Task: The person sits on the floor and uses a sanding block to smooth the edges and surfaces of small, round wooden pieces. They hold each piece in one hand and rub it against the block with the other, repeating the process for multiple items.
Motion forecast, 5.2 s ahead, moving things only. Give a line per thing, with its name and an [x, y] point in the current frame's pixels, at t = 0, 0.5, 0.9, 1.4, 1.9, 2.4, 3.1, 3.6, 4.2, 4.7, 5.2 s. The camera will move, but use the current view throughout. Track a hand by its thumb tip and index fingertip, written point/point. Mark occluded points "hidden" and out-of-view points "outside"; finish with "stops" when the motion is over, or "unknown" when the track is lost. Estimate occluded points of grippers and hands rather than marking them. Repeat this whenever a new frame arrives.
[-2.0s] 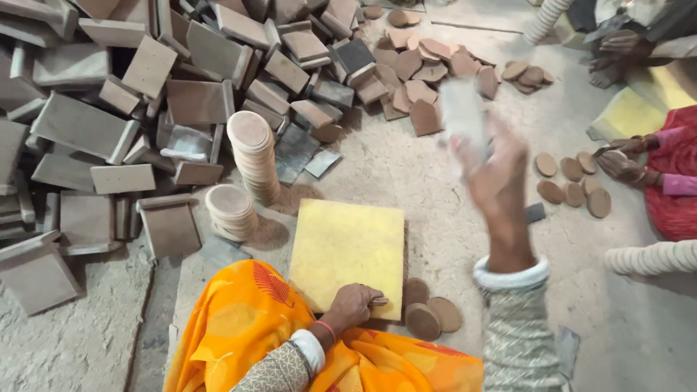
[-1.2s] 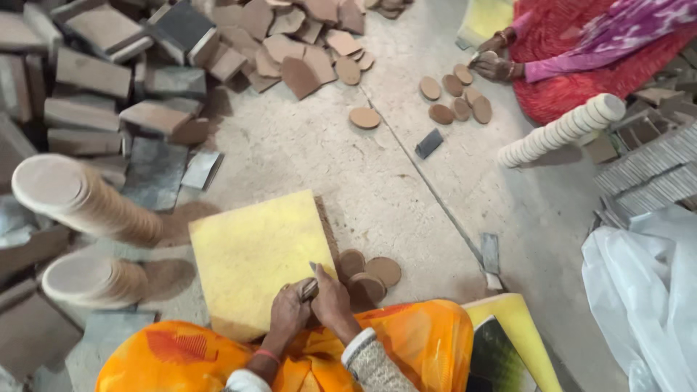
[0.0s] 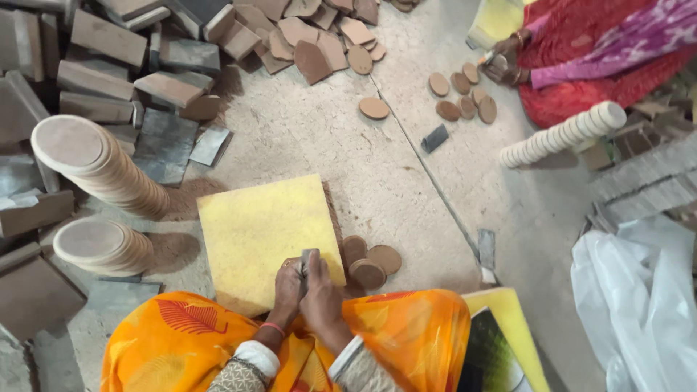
grey sanding block: [309, 260] [303, 255] [303, 259] [303, 263] [306, 264] [307, 263] [328, 259] [332, 258] [315, 263] [307, 267] [307, 270]
small stack of round wooden pieces: [301, 269] [293, 264] [296, 265] [293, 270] [297, 271] [298, 271] [311, 261] [314, 261] [306, 269] [296, 271] [298, 275]
left hand: [320, 256]/[318, 256] [305, 258]/[305, 247] [311, 247]/[313, 244] [309, 254]/[309, 248] [313, 260]/[314, 250] [313, 258]/[312, 253] [323, 261]/[325, 243] [315, 268]/[324, 252] [321, 257]/[320, 261] [320, 263]/[317, 263] [312, 259]/[309, 266]
right hand: [306, 281]/[314, 242] [303, 277]/[303, 244] [302, 288]/[307, 246] [302, 292]/[306, 252] [302, 290]/[310, 251] [304, 288]/[309, 251] [321, 265]/[320, 237] [339, 272]/[329, 244] [317, 291]/[319, 253] [305, 304]/[308, 262] [305, 311]/[313, 267]

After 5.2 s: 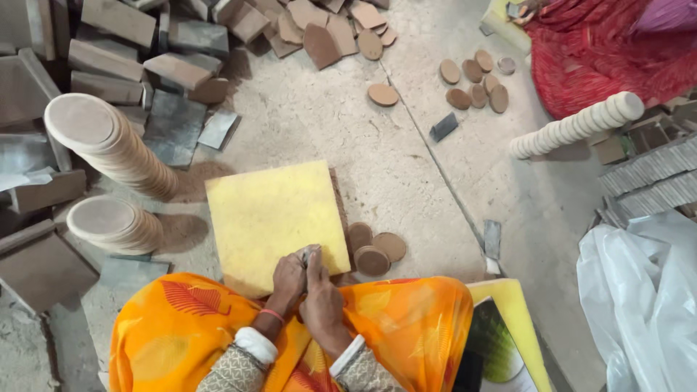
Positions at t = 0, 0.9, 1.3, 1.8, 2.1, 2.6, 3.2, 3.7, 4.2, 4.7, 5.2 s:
grey sanding block: [311, 254] [312, 251] [318, 245] [312, 248] [333, 251] [327, 252] [316, 254] [317, 248] [321, 243] [323, 245] [334, 253]
small stack of round wooden pieces: [303, 259] [304, 256] [306, 255] [301, 255] [316, 259] [314, 266] [307, 261] [311, 254] [318, 253] [322, 250] [323, 247]
left hand: [317, 243]/[314, 250] [318, 249]/[315, 252] [317, 256]/[319, 248] [316, 253]/[313, 250] [323, 263]/[328, 244] [320, 272]/[325, 252] [320, 263]/[320, 246] [323, 255]/[323, 239] [320, 252]/[326, 237] stops
right hand: [309, 294]/[317, 251] [316, 289]/[316, 248] [321, 276]/[321, 239] [317, 280]/[312, 242] [336, 265]/[333, 231] [331, 277]/[331, 240] [326, 295]/[320, 260] [324, 289]/[318, 246] [330, 280]/[320, 240] [334, 280]/[323, 241] [341, 269]/[332, 238]

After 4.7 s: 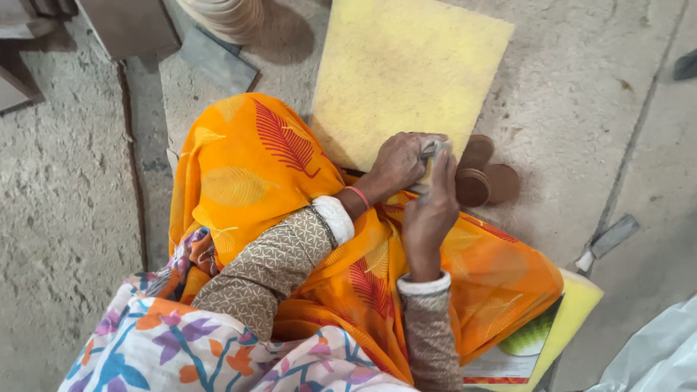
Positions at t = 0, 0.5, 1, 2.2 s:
left hand: [426, 158]/[445, 141] [429, 155]/[445, 142] [432, 160]/[438, 152] [436, 155]/[436, 152]
right hand: [427, 197]/[444, 150] [438, 186]/[453, 146] [441, 171]/[457, 137] [423, 189]/[438, 151]

